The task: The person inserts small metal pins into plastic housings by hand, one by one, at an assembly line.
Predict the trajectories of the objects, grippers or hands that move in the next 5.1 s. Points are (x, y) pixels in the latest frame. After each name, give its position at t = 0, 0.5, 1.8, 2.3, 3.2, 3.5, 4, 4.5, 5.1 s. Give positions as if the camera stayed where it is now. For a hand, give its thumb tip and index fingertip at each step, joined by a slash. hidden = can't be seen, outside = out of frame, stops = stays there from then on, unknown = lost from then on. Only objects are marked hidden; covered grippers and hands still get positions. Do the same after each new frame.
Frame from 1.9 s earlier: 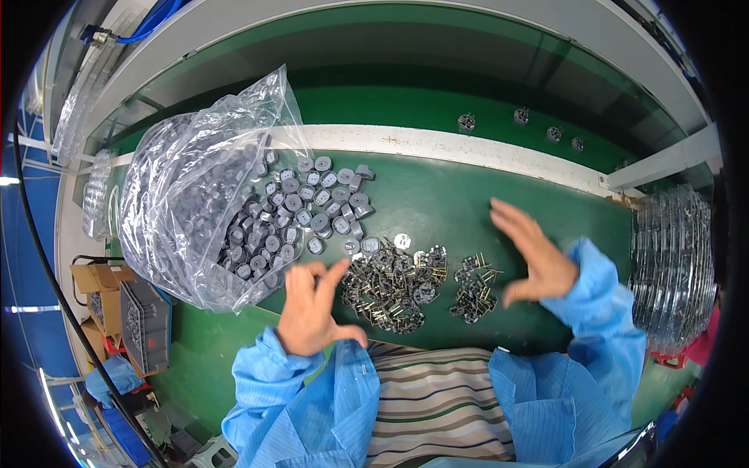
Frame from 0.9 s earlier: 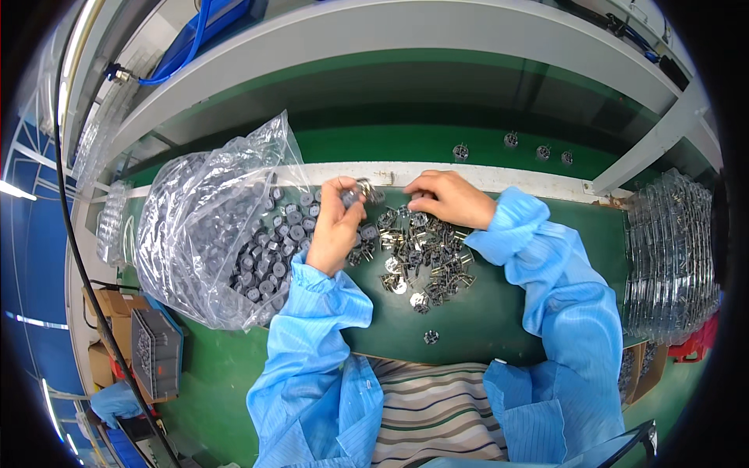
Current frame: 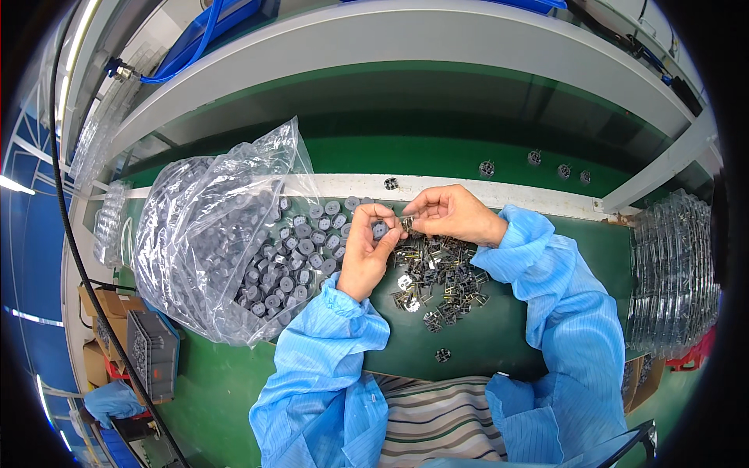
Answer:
gray plastic housing: (379, 230) (363, 215) (401, 219) (406, 226) (470, 154) (487, 155) stops
gray plastic housing: hidden hidden hidden hidden hidden hidden (362, 203) (392, 216) (398, 226)
metal pin insert: (391, 184) (394, 185) (412, 219) (405, 227) (470, 152) (487, 153) stops
metal pin insert: hidden hidden hidden hidden (388, 212) (389, 211) (433, 213) (407, 214) (399, 224)
left hand: (401, 232)/(391, 211) (376, 216)/(370, 191) (396, 232)/(394, 203) (414, 240)/(401, 220) (369, 216)/(358, 186) (376, 226)/(375, 206) (363, 211)/(361, 188) (395, 229)/(384, 202) (406, 239)/(394, 216)
right hand: (414, 227)/(403, 213) (396, 187)/(397, 182) (412, 219)/(412, 212) (410, 228)/(417, 219) (473, 149)/(474, 144) (394, 217)/(388, 207) (430, 200)/(427, 196) (412, 212)/(413, 206) (406, 221)/(412, 213)

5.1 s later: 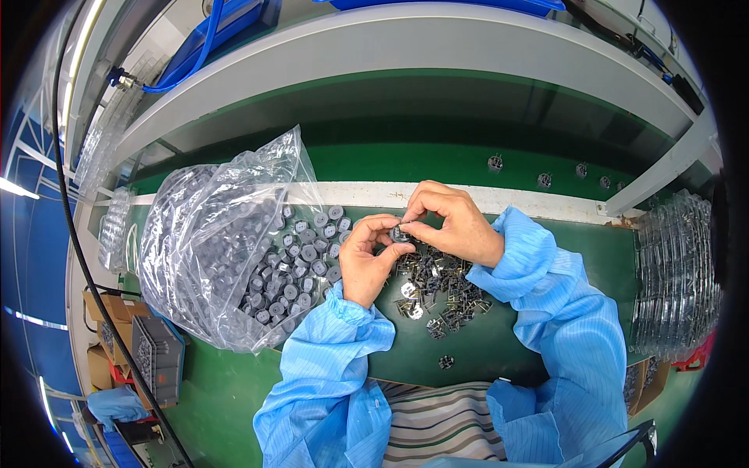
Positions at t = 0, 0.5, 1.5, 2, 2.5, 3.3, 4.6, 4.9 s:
gray plastic housing: (398, 235) (397, 236) (494, 163) stops
gray plastic housing: hidden hidden hidden (362, 219) (361, 222) (380, 225) (402, 235) (424, 198)
gray plastic housing: hidden hidden (386, 221) (372, 226) (373, 221) (428, 249) hidden hidden
metal pin insert: (399, 233) (398, 234) (494, 162) stops
metal pin insert: hidden hidden (437, 247) (438, 222) (441, 218) (408, 236) (404, 233) (424, 197)
left hand: (409, 246)/(396, 223) (409, 245)/(397, 223) (380, 233)/(381, 218) (362, 219)/(354, 196) (367, 220)/(365, 210) (397, 233)/(403, 225) (399, 237)/(404, 220) (410, 238)/(397, 213)
right hand: (408, 228)/(414, 221) (408, 229)/(413, 223) (443, 257)/(434, 238) (442, 220)/(447, 219) (441, 221)/(436, 215) (411, 231)/(412, 227) (411, 225)/(418, 221) (425, 200)/(425, 183)

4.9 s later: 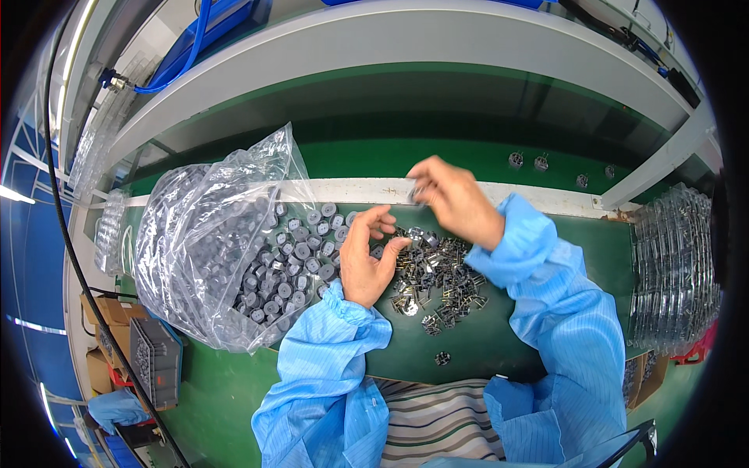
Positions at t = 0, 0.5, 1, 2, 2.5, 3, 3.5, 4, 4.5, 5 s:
gray plastic housing: (415, 193) (476, 178) (535, 165) stops
gray plastic housing: hidden (429, 240) (401, 225) (391, 221) (404, 240) (407, 253) (404, 259) (400, 261) (408, 233) (406, 241)
metal pin insert: (415, 192) (476, 177) (535, 164) stops
metal pin insert: hidden hidden (453, 235) (454, 226) (404, 239) (406, 251) (401, 257) (396, 260) (410, 231) (408, 239)
tangled clump of metal pin inserts: hidden hidden (413, 240) (388, 243) (391, 257) (392, 266) (390, 268) (388, 270) (391, 250) (387, 252)
left hand: (403, 234)/(390, 209) (432, 252)/(426, 232) (404, 235)/(407, 217) (379, 222)/(397, 209) (394, 230)/(407, 231) (398, 239)/(409, 241) (402, 241)/(416, 248) (401, 241)/(414, 249) (410, 250)/(413, 223) (413, 255)/(414, 230)
right hand: (418, 196)/(417, 178) (452, 185)/(454, 178) (448, 229)/(449, 225) (457, 219)/(461, 215) (421, 239)/(421, 230) (419, 251)/(419, 239) (416, 254)/(415, 244) (415, 261)/(413, 250) (418, 230)/(426, 220) (418, 233)/(424, 224)

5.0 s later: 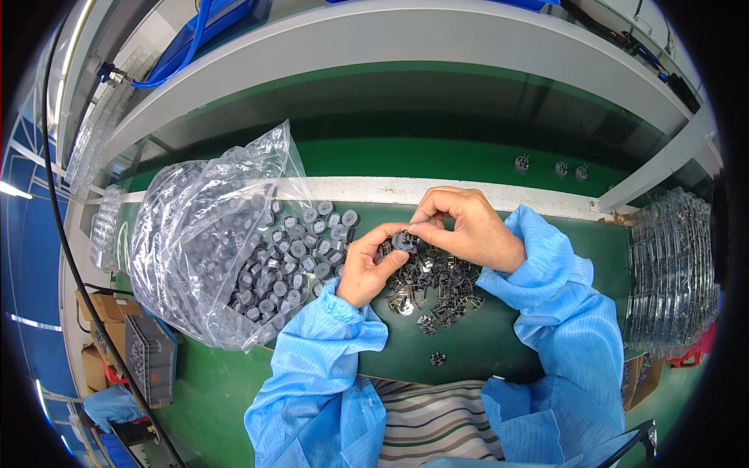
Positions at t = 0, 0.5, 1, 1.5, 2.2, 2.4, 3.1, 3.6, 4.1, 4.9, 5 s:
gray plastic housing: (403, 241) (403, 242) (473, 150) (492, 157) stops
gray plastic housing: hidden hidden hidden hidden hidden hidden (353, 215) (395, 230) (390, 250) (394, 252) (400, 243)
metal pin insert: (405, 239) (403, 240) (473, 149) (492, 156) stops
metal pin insert: hidden hidden (432, 224) (429, 228) (436, 217) (436, 220) (419, 222) (404, 231) (397, 248) (401, 243) (401, 242)
tangled clump of metal pin inserts: (384, 252) (382, 253) (374, 229) (389, 223) (406, 240) (419, 248) hidden hidden hidden hidden hidden
left hand: (410, 255)/(410, 229) (409, 251)/(409, 224) (361, 219)/(375, 212) (386, 230)/(392, 199) (411, 245)/(414, 223) (427, 259)/(429, 228) (366, 224)/(356, 204) (382, 224)/(405, 211) (394, 228)/(404, 245) (395, 231)/(392, 250) (397, 231)/(391, 243)
right hand: (415, 232)/(421, 224) (409, 240)/(419, 228) (478, 147)/(479, 139) (438, 239)/(438, 225) (448, 211)/(440, 209) (449, 215)/(441, 209) (423, 216)/(425, 210) (415, 227)/(418, 218) (413, 248)/(421, 240) (410, 250)/(410, 239) (408, 252)/(410, 236)

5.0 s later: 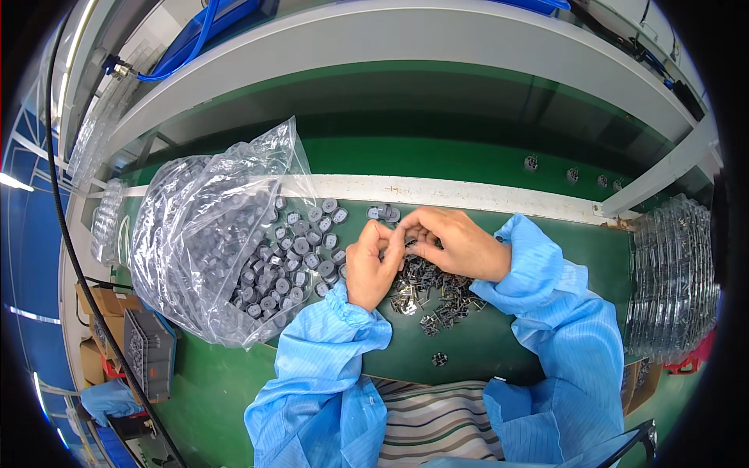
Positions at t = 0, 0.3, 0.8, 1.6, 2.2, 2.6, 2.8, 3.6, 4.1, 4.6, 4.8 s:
gray plastic housing: (411, 242) (455, 172) (522, 170) stops
gray plastic housing: hidden hidden (379, 217) (399, 228) (406, 238) (457, 166) (474, 161) (496, 164) stops
gray plastic housing: hidden hidden hidden hidden hidden hidden hidden (368, 211) (400, 243) (400, 250) (405, 247)
metal pin insert: (411, 241) (455, 171) (522, 169) stops
metal pin insert: hidden hidden hidden (437, 220) (407, 235) (457, 165) (474, 159) (496, 163) stops
metal pin insert: hidden hidden hidden hidden hidden hidden hidden (423, 224) (402, 242) stops
left hand: (402, 231)/(396, 242) (372, 218)/(377, 217) (384, 226)/(381, 195) (403, 237)/(395, 216) (413, 243)/(407, 224) (393, 225)/(375, 192) (385, 224)/(381, 199) (369, 213)/(367, 188) (391, 220)/(416, 234) (394, 225)/(411, 246) (398, 223)/(422, 226)
right hand: (413, 252)/(415, 236) (460, 169)/(461, 161) (429, 239)/(421, 230) (441, 218)/(442, 210) (414, 235)/(418, 222) (459, 167)/(459, 159) (477, 155)/(477, 150) (424, 223)/(425, 218) (414, 238)/(421, 229) (414, 246)/(417, 238) (411, 239)/(416, 231)

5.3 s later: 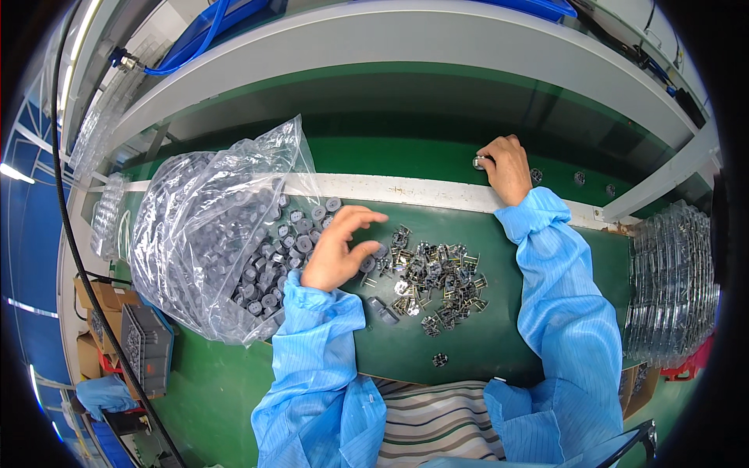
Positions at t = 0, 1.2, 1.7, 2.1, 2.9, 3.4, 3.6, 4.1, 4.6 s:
gray plastic housing: (480, 161) (521, 167) stops
gray plastic housing: hidden (364, 220) (382, 242) (390, 244) (448, 172) (482, 164) stops
gray plastic housing: hidden hidden hidden hidden (354, 221) (364, 212) (368, 214) (378, 214) (400, 230)
metal pin insert: (480, 160) (521, 166) stops
metal pin insert: hidden (417, 225) (402, 234) (405, 240) (448, 171) (482, 163) stops
metal pin insert: hidden (398, 220) (398, 220) (398, 220) (398, 220) (397, 221) (410, 220) (425, 216) (407, 230)
left hand: (375, 248)/(383, 220) (373, 231)/(365, 214) (409, 247)/(400, 221) (414, 254)/(409, 230) (374, 221)/(372, 209) (367, 212)/(373, 197) (363, 209)/(372, 196) (381, 225)/(382, 197) (405, 242)/(397, 212)
right hand: (482, 160)/(482, 153) (427, 224)/(427, 214) (416, 231)/(418, 224) (421, 241)/(424, 232) (452, 174)/(451, 164) (408, 225)/(403, 216) (418, 219)/(413, 212) (431, 222)/(423, 212) (412, 227)/(415, 220)

